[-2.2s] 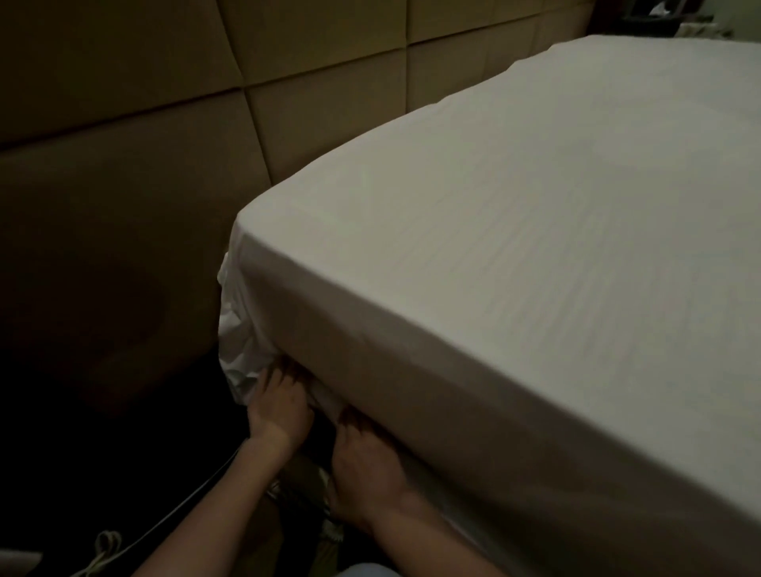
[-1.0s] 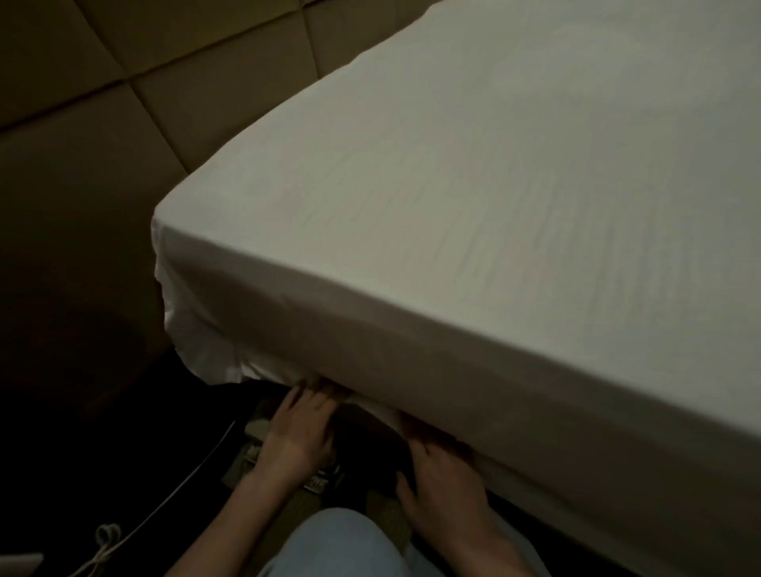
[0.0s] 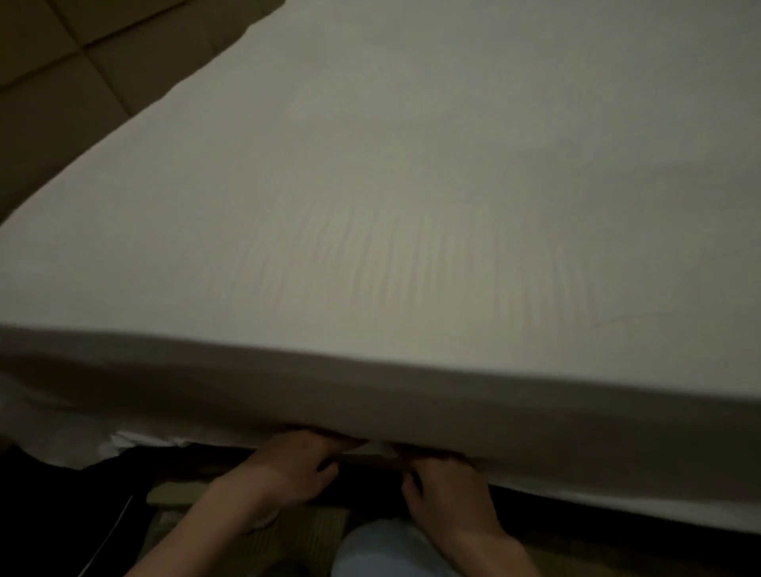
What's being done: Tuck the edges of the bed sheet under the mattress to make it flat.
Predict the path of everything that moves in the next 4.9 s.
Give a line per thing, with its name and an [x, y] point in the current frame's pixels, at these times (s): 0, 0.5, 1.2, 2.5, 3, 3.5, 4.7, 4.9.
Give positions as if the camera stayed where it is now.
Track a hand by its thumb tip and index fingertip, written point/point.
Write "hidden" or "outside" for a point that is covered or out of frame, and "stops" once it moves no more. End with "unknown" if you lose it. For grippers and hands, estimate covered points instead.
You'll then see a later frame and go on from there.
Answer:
white bed sheet: [452, 155] [534, 144] [575, 142] [759, 150] outside outside outside outside
left hand: [343, 455]/[372, 424] [379, 467]/[392, 430] [442, 470]/[446, 437] [678, 522]/[676, 489] [725, 545]/[746, 491] [734, 545]/[752, 488] outside outside
right hand: [402, 463]/[394, 436] [410, 465]/[410, 449] [452, 484]/[462, 472] outside outside [751, 575]/outside outside outside

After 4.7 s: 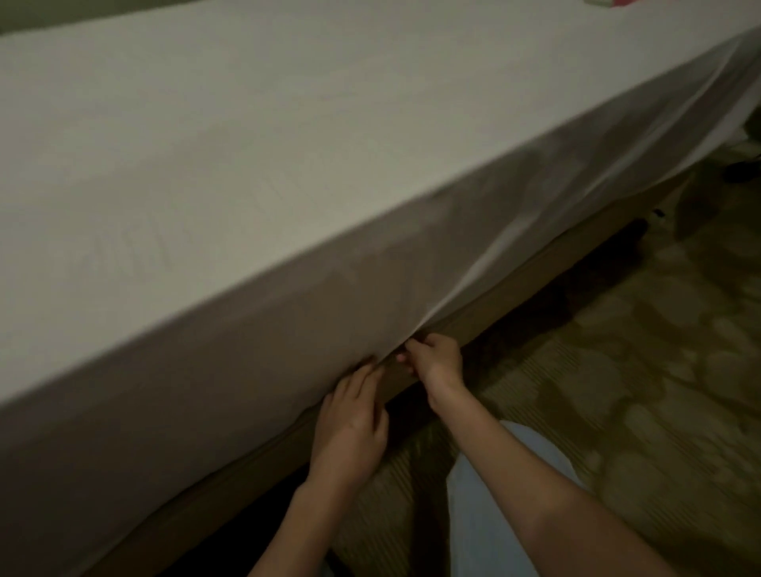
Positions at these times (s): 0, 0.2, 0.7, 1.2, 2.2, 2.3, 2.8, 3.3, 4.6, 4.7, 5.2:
white bed sheet: [262, 119] [256, 116] [278, 108] [272, 107] [304, 89] [308, 87] [327, 92] [373, 82] [464, 80] [466, 78] [479, 75]
left hand: [380, 405]/[385, 360] [385, 398]/[381, 351] [393, 389]/[380, 345] [413, 381]/[396, 370] [421, 329]/[412, 327] [437, 321]/[431, 331] [482, 328]/[463, 298] [536, 262]/[528, 258] [579, 262]/[567, 262] [578, 263]/[566, 265] [581, 252]/[570, 235]
right hand: [409, 342]/[406, 345] [411, 342]/[410, 350] [422, 361]/[420, 341] [419, 364]/[411, 340] [499, 275]/[494, 281] [503, 280]/[500, 293] [514, 289]/[513, 274] [500, 312]/[499, 287] [574, 232]/[577, 233] [569, 240]/[565, 241] [607, 208]/[600, 203]

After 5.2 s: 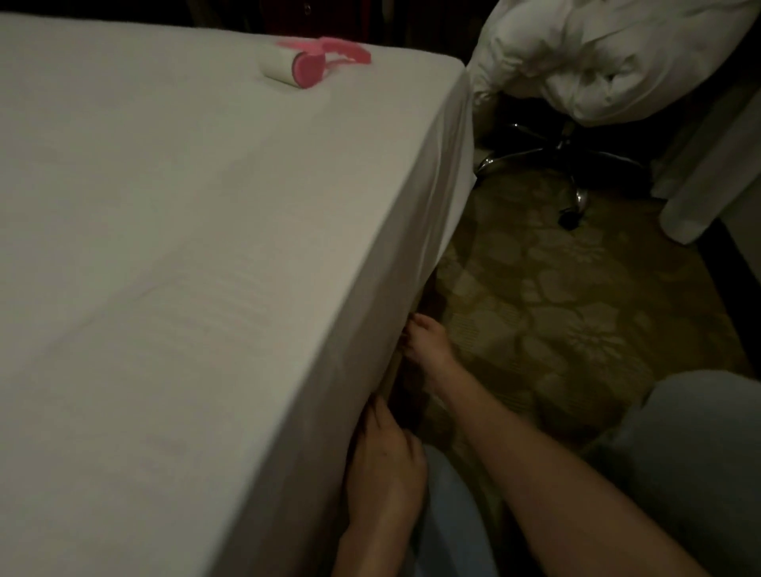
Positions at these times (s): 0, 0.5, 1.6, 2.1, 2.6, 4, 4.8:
white bed sheet: [143, 226] [243, 176] [281, 163] [293, 166] [299, 152] [325, 147] hidden
left hand: [404, 440]/[382, 402] [448, 298]/[433, 266] [445, 306]/[421, 301] [439, 288]/[416, 282] [442, 265]/[426, 249] [450, 231]/[440, 197] [484, 202]/[474, 206]
right hand: [403, 324]/[393, 322] [427, 295]/[430, 302] [440, 287]/[424, 267] [439, 293]/[429, 271] [433, 243]/[417, 237] [458, 185]/[447, 179] [475, 201]/[460, 205]

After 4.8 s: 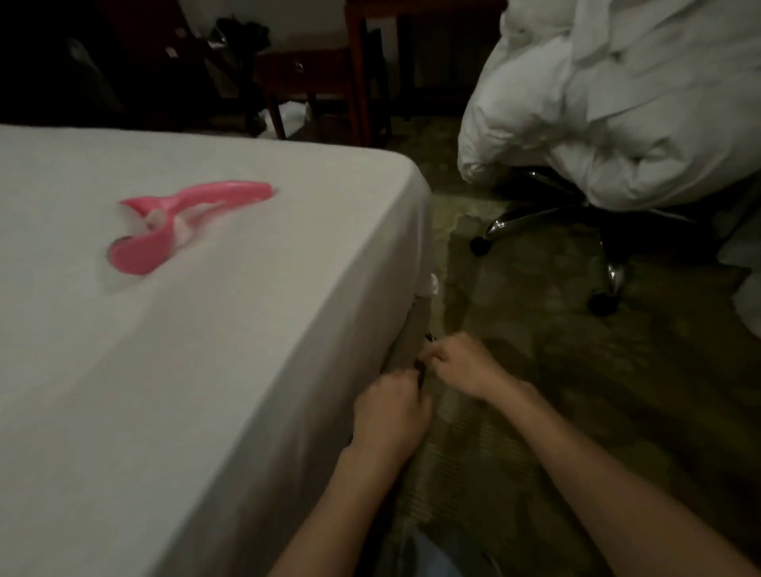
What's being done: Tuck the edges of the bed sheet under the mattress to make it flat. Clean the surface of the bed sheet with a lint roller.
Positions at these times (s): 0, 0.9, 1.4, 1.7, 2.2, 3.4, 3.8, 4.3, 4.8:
pink lint roller: [169, 220] [169, 220] [169, 220] [169, 220] [169, 220] outside hidden hidden hidden

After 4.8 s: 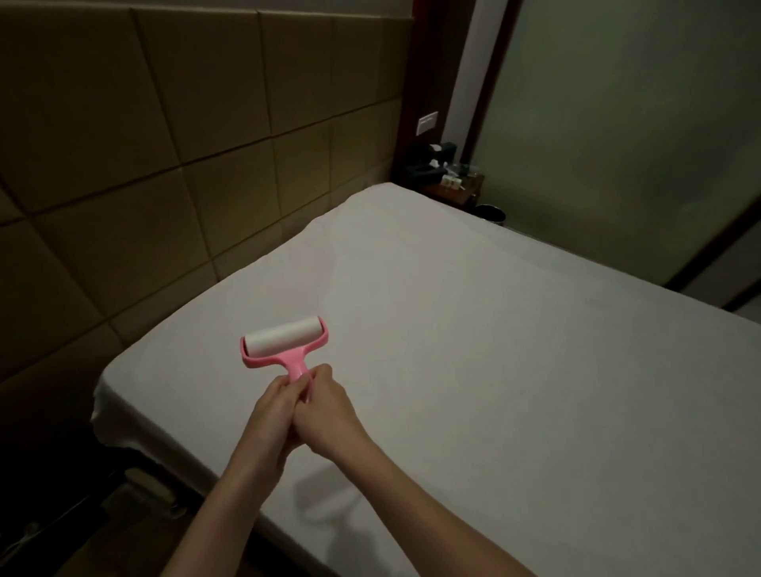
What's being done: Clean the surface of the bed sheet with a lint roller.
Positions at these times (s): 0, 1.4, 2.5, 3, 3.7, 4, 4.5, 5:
pink lint roller: [288, 350] [164, 384] [214, 318] [302, 259] [230, 313] [154, 360] [150, 399] [261, 318]
left hand: [301, 374]/[313, 378] [153, 387]/[156, 389] [203, 325]/[199, 330] [290, 261]/[293, 269] [217, 314]/[217, 327] [141, 367]/[134, 374] [130, 406]/[123, 413] [252, 319]/[250, 331]
right hand: [288, 389]/[299, 381] [147, 398]/[145, 403] [189, 317]/[188, 325] [289, 259]/[288, 267] [210, 318]/[211, 323] [129, 370]/[126, 373] [118, 414]/[122, 414] [245, 320]/[243, 324]

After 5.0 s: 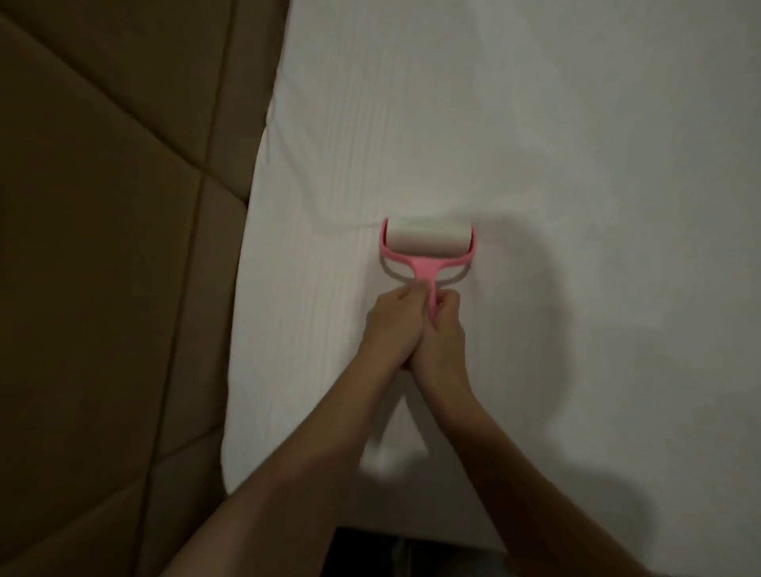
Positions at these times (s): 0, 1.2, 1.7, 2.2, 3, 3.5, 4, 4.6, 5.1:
pink lint roller: [427, 257] [438, 190] [403, 516] [500, 494] outside [583, 114] [566, 467] [632, 458] [683, 104]
left hand: [430, 282]/[444, 307] [438, 207]/[457, 231] [403, 559]/outside [495, 530]/[494, 555] [499, 139]/[413, 93] [490, 138]/[422, 100] [443, 392]/[415, 342] [506, 383]/[484, 332] [584, 105]/[568, 68]
right hand: [419, 293]/[416, 301] [412, 230]/[419, 235] outside/[387, 576] [498, 527]/[477, 542] outside [594, 126]/[564, 157] [566, 500]/[549, 531] [631, 483]/[609, 507] [692, 115]/[659, 146]

